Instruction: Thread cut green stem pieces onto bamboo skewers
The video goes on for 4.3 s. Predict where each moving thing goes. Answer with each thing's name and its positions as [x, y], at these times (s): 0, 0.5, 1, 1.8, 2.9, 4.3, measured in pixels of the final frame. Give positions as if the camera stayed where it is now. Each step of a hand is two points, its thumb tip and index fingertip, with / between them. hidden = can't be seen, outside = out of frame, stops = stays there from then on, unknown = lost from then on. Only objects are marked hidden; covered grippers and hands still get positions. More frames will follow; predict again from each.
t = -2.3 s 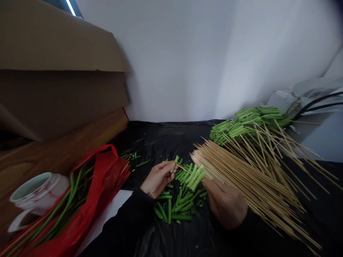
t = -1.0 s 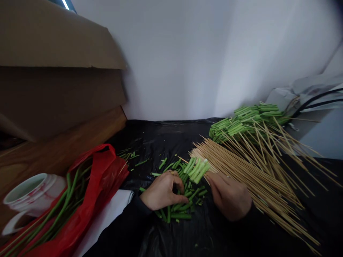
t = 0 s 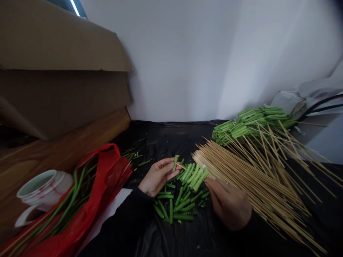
left hand: [177, 164]/[177, 161] [177, 165]/[176, 160] [175, 163]/[175, 159] [177, 165]/[177, 161] [181, 166]/[180, 166] [162, 176]/[163, 175]

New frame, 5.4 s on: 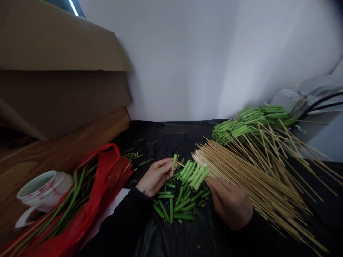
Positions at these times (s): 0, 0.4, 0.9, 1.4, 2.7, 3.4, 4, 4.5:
cut green stem piece: [174, 162] [175, 160] [174, 162] [175, 161] [175, 161] [178, 163] [182, 169] hidden
left hand: [175, 163]/[177, 161] [176, 166]/[175, 161] [174, 164]/[175, 160] [175, 164]/[174, 161] [175, 164]/[175, 161] [177, 167]/[176, 163] [182, 171]/[181, 170] [173, 168]/[172, 169]

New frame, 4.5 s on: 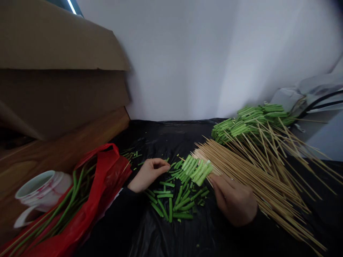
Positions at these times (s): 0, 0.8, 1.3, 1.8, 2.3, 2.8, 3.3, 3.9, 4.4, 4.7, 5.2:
bamboo skewer with green stem pieces: [198, 170] [197, 171] [197, 170] [195, 173] [193, 174] [193, 174] [193, 174] [193, 176] stops
cut green stem piece: hidden [184, 191] [173, 162] [173, 162] [175, 160] [174, 161] [175, 161] [177, 163] [176, 162] [177, 163] [179, 165]
left hand: [172, 168]/[171, 169] [185, 195]/[180, 194] [174, 164]/[176, 162] [174, 164]/[175, 160] [175, 166]/[175, 160] [174, 163]/[175, 159] [174, 164]/[175, 160] [176, 166]/[176, 163] [176, 166]/[177, 165] [177, 166]/[179, 166] [180, 169]/[179, 168]
right hand: [215, 182]/[208, 176] [214, 182]/[206, 177] [214, 182]/[207, 176] [212, 184]/[205, 178] [212, 185]/[204, 180] [212, 185]/[204, 180] [212, 186]/[203, 182] [212, 188]/[204, 185] [212, 188]/[204, 185] stops

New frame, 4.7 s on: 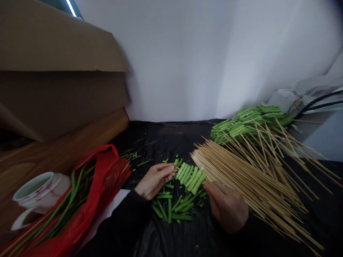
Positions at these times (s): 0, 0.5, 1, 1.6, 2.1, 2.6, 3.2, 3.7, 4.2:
bamboo skewer with green stem pieces: [191, 177] [190, 177] [189, 175] [164, 136] [165, 143] [164, 144] [163, 147] stops
red plastic bag: [92, 200] [92, 200] [92, 200] [92, 200] [92, 200] [92, 200] [91, 209] [75, 221] [87, 202]
left hand: [176, 167]/[178, 167] [179, 170]/[178, 169] [175, 168]/[174, 170] [160, 142]/[156, 144] [159, 147]/[156, 148] [161, 147]/[158, 148] [125, 144]/[125, 146] [94, 181]/[94, 184] [129, 188]/[132, 185]
right hand: [210, 190]/[202, 186] [209, 189]/[200, 185] [213, 183]/[205, 174] [210, 189]/[199, 178] [208, 191]/[197, 182] [207, 190]/[197, 188] [204, 193]/[197, 193] [203, 196]/[197, 197] [202, 192]/[199, 196]

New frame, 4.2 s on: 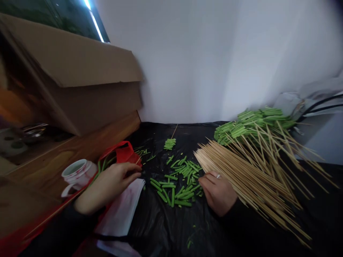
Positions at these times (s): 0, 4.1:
red plastic bag: [110, 182] [111, 211]
bunch of long green stems: [100, 170] [114, 149]
left hand: [142, 173]/[143, 172] [144, 172]/[130, 154]
right hand: [201, 183]/[199, 186] [119, 130]/[119, 139]

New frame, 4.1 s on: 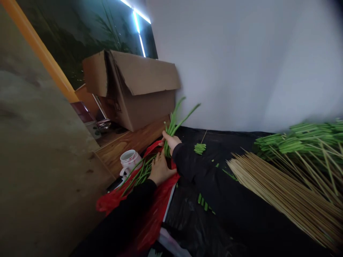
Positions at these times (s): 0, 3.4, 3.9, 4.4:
red plastic bag: [154, 194] [174, 177] stops
bunch of long green stems: [167, 143] [249, 152] [270, 130] [290, 116]
left hand: [177, 169]/[166, 150] [193, 124]/[196, 121] [236, 81]/[240, 82] [236, 90]/[236, 87]
right hand: [162, 129]/[162, 136] [331, 169]/[336, 182] unknown

